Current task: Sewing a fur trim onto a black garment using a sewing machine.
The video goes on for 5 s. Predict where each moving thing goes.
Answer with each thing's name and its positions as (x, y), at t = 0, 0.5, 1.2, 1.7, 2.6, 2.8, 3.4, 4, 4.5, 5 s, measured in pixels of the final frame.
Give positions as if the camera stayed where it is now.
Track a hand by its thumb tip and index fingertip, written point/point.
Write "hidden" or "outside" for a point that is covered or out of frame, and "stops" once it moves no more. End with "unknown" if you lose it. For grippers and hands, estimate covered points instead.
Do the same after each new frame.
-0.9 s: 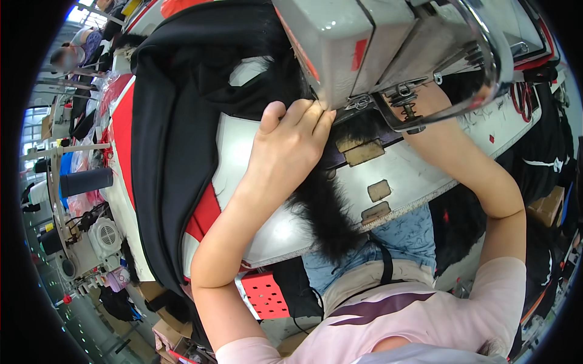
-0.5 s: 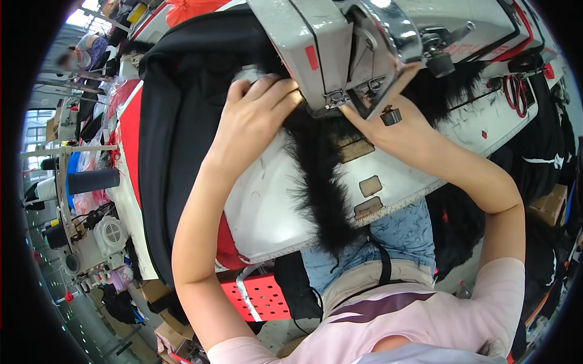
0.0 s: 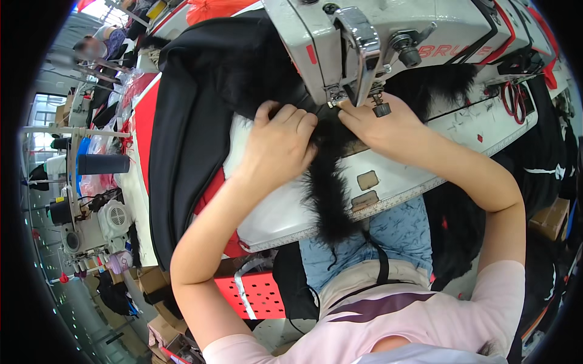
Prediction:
black garment: (200, 102) (204, 97) (210, 91) (211, 91) (207, 93) (209, 93) (208, 91) (208, 89) (208, 90) (204, 97)
black fur trim: (326, 159) (306, 158) (311, 160) (314, 157) (316, 153) (317, 153) (317, 157) (319, 163) (315, 160) (317, 155)
left hand: (308, 140)/(310, 126) (295, 133)/(304, 117) (307, 134)/(318, 119) (306, 134)/(318, 119) (297, 152)/(299, 131) (298, 153)/(304, 135) (308, 139)/(318, 126) (306, 138)/(314, 127) (305, 137)/(318, 121) (286, 136)/(291, 131)
right hand: (372, 127)/(344, 109) (372, 122)/(348, 103) (390, 130)/(393, 126) (379, 136)/(374, 130) (387, 139)/(387, 137) (381, 137)/(382, 135) (380, 138)/(379, 137) (381, 140)/(376, 136) (378, 135)/(373, 127) (365, 117)/(353, 105)

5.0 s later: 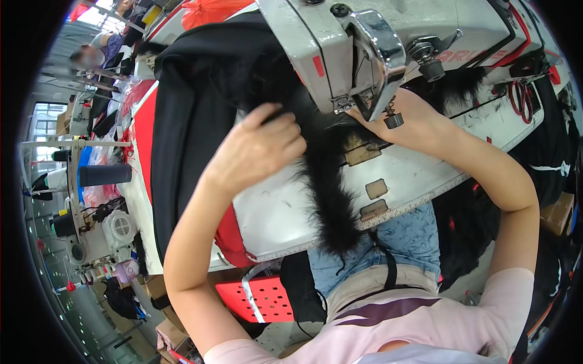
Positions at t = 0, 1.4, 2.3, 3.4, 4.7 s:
left hand: (289, 145)/(294, 140) (308, 142)/(321, 121) (303, 148)/(312, 139) (303, 161)/(320, 137) (315, 169)/(319, 144)
right hand: (372, 122)/(359, 109) (392, 138)/(392, 137) (385, 142)/(363, 121) (396, 149)/(392, 137) (390, 132)/(382, 127)

